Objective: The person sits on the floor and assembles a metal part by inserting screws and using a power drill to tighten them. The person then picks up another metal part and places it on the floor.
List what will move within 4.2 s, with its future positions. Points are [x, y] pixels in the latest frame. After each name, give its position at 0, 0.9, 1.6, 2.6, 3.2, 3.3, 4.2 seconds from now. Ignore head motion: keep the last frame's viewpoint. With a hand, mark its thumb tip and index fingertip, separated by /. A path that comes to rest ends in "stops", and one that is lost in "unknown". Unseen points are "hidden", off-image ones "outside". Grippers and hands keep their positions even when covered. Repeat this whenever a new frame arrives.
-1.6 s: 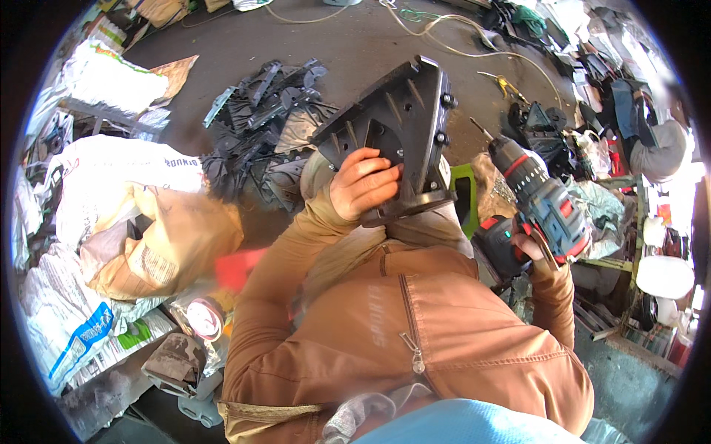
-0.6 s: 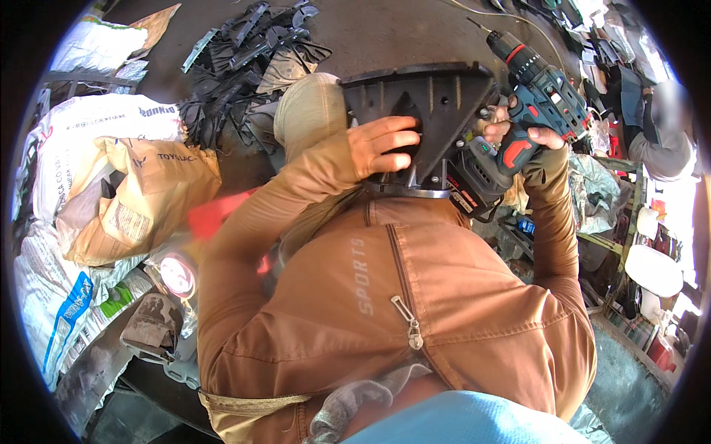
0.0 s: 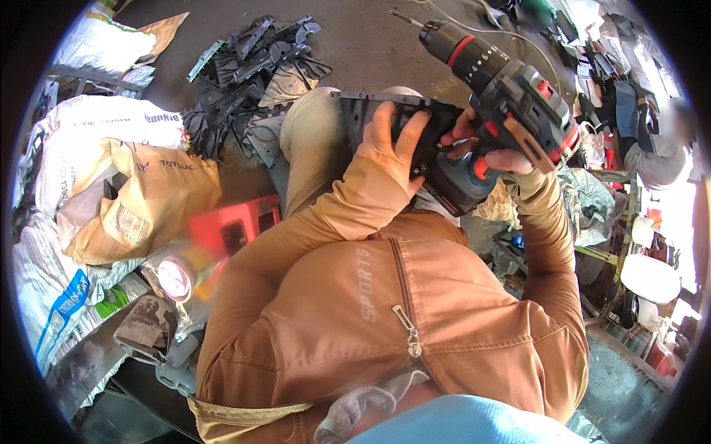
cordless power drill: [509, 105] [495, 141] [498, 166] [487, 157] [478, 155] [473, 151] [474, 135]
black triangular assembly with screws: [394, 133] [335, 152] [344, 134] [344, 131] [346, 134] [344, 131] [340, 129]
left hand: [421, 177]/[426, 113] [334, 162]/[320, 104] [341, 97]/[346, 90] [341, 94]/[348, 91] [343, 96]/[352, 92] [342, 96]/[351, 91] [337, 95]/[345, 89]
right hand: [493, 159]/[467, 112] [475, 194]/[467, 166] [480, 184]/[468, 156] [476, 169]/[467, 142] [475, 165]/[464, 135] [473, 148]/[461, 120] [478, 135]/[463, 108]

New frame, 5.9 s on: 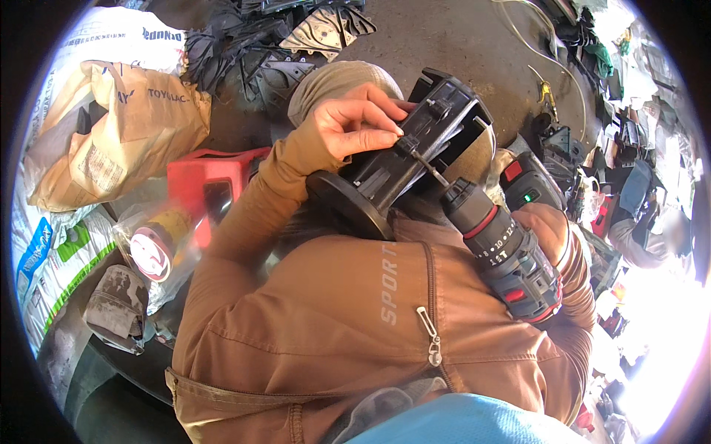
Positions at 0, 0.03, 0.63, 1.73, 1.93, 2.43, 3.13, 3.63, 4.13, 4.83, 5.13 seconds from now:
cordless power drill: [509, 255] [509, 255] [517, 244] [474, 293] [475, 293] [467, 285] [463, 282] [460, 283] [460, 286] [527, 303] [524, 303]
black triangular assembly with screws: [405, 153] [405, 153] [412, 148] [401, 146] [399, 146] [394, 139] [398, 139] [400, 139] [403, 141] [424, 136] [453, 113]
left hand: [389, 143]/[393, 137] [389, 144]/[393, 138] [386, 128]/[392, 126] [322, 232]/[349, 170] [345, 223]/[348, 170] [336, 214]/[338, 164] unknown
right hand: [516, 248]/[514, 213] [517, 248]/[514, 213] [513, 245]/[514, 208] [485, 277]/[481, 237] [486, 277]/[482, 236] [481, 277]/[477, 234] [475, 275]/[471, 232] [473, 278]/[469, 236] [482, 273]/[479, 237] [522, 300]/[535, 286] [497, 296]/[505, 290]

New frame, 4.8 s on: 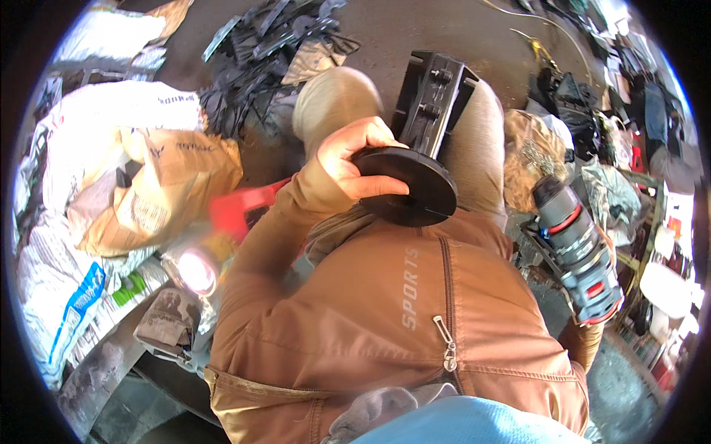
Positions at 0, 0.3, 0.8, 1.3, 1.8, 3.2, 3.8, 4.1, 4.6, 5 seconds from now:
cordless power drill: [578, 255] [582, 268] [542, 240] [532, 242] [533, 245] [533, 245] [533, 245] hidden hidden hidden
black triangular assembly with screws: [428, 122] [439, 88] [416, 55] [426, 62] [483, 175] [554, 65] [518, 12] stops
left hand: [406, 198]/[403, 155] [453, 213]/[470, 192] [440, 193]/[461, 185] [439, 201]/[460, 192] [545, 258]/[573, 217] [418, 78]/[415, 73] [428, 84]/[424, 79] [357, 40]/[354, 38] [283, 93]/[268, 93] [273, 78]/[265, 68]
right hand: [570, 251]/[577, 230] [552, 268]/[560, 259] [517, 233]/[519, 231] [502, 227]/[505, 225] [556, 253]/[576, 182] [574, 127]/[573, 119] [586, 111]/[586, 111] [494, 126]/[499, 97] [485, 121]/[486, 95] [497, 122]/[500, 98]

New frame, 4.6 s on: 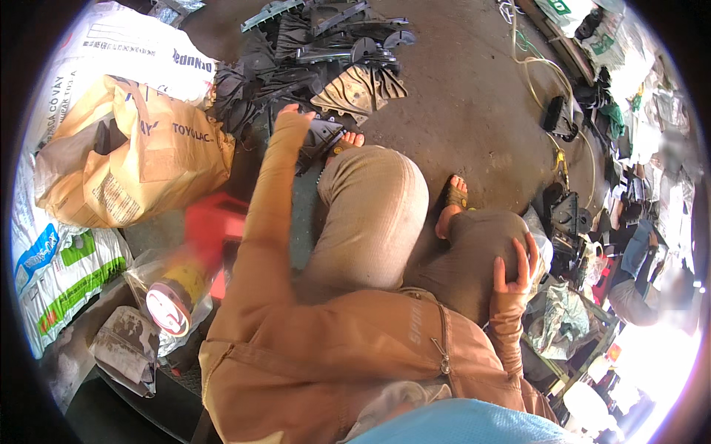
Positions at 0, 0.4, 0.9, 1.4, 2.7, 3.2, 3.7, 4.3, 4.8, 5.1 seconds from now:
black triangular housing with disc: [339, 53] [339, 53] [351, 47] [449, 87] [514, 137] [438, 129] [417, 138] [416, 135] [418, 129] [427, 114]
black ribbed triangular plate: hidden hidden hidden hidden [429, 113] [411, 167] [411, 167] [411, 167] [414, 165] [423, 157]
left hand: [308, 112]/[292, 103] [303, 87]/[301, 71] [372, 55]/[363, 49] [416, 119]/[428, 99] [407, 116]/[397, 112] [390, 127]/[393, 127] [383, 148]/[383, 146] [390, 144]/[387, 144] [402, 155]/[395, 156] [409, 153]/[406, 150]
right hand: [502, 262]/[516, 242] [510, 266]/[524, 246] [526, 253]/[534, 236] [471, 117]/[465, 113] [513, 157]/[508, 167] [443, 161]/[443, 156] [425, 166]/[434, 171] [425, 169]/[440, 174] [425, 164]/[429, 169] [436, 159]/[428, 162]

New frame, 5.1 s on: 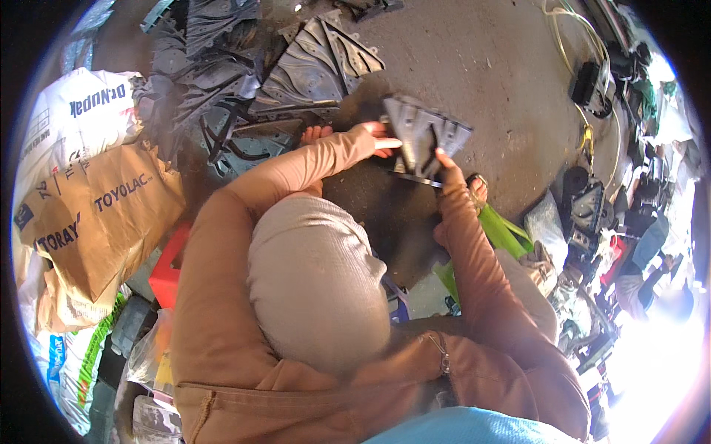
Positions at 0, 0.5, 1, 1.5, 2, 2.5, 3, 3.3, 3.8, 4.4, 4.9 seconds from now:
black triangular housing with disc: [425, 137] [533, 141] [542, 148] stops
black triangular housing with disc: [314, 67] [314, 67] [312, 78] [396, 98] [471, 94] [505, 94] [469, 77] [393, 117] [416, 131] [410, 122] [402, 123]
black ribbed triangular plate: hidden hidden [358, 57] [358, 57] [334, 58] [400, 104] [405, 153] stops
left hand: [399, 145]/[396, 135] [320, 37]/[303, 13] [329, 55]/[314, 28] [355, 59]/[333, 63] [331, 31]/[298, 12] [367, 122]/[353, 132] [370, 95]/[365, 106] [353, 82]/[375, 92] [388, 137]/[390, 108] [383, 122]/[381, 116] [376, 122]/[378, 118]
right hand: [437, 148]/[427, 146] [543, 147]/[535, 144] [517, 148]/[508, 140] [411, 147]/[385, 133] [488, 131]/[488, 120] [518, 123]/[519, 119] [505, 118]/[509, 89] [461, 145]/[446, 118] [443, 158]/[457, 161] [435, 126]/[442, 118] [430, 122]/[434, 111]

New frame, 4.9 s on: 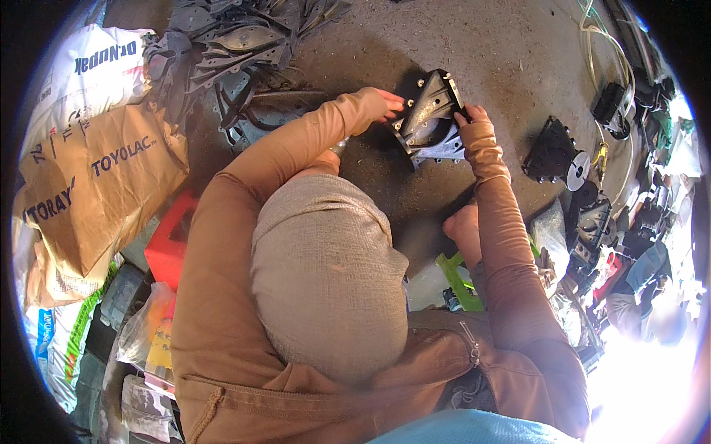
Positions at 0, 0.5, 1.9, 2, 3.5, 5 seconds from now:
black triangular housing with disc: [428, 111] [430, 112] [437, 129] [437, 128] [539, 122] [539, 130]
black ribbed triangular panel: [237, 48] [237, 48] [237, 48] [237, 48] [237, 48] [435, 135]
left hand: [402, 106]/[403, 103] [409, 107]/[407, 103] [425, 126]/[411, 108] [427, 123]/[411, 105] [372, 64]/[380, 57] [309, 26]/[311, 5]
right hand: [456, 114]/[461, 103] [457, 114]/[463, 105] [438, 147]/[433, 144] [447, 146]/[436, 140] [524, 130]/[534, 122] [460, 145]/[470, 143]

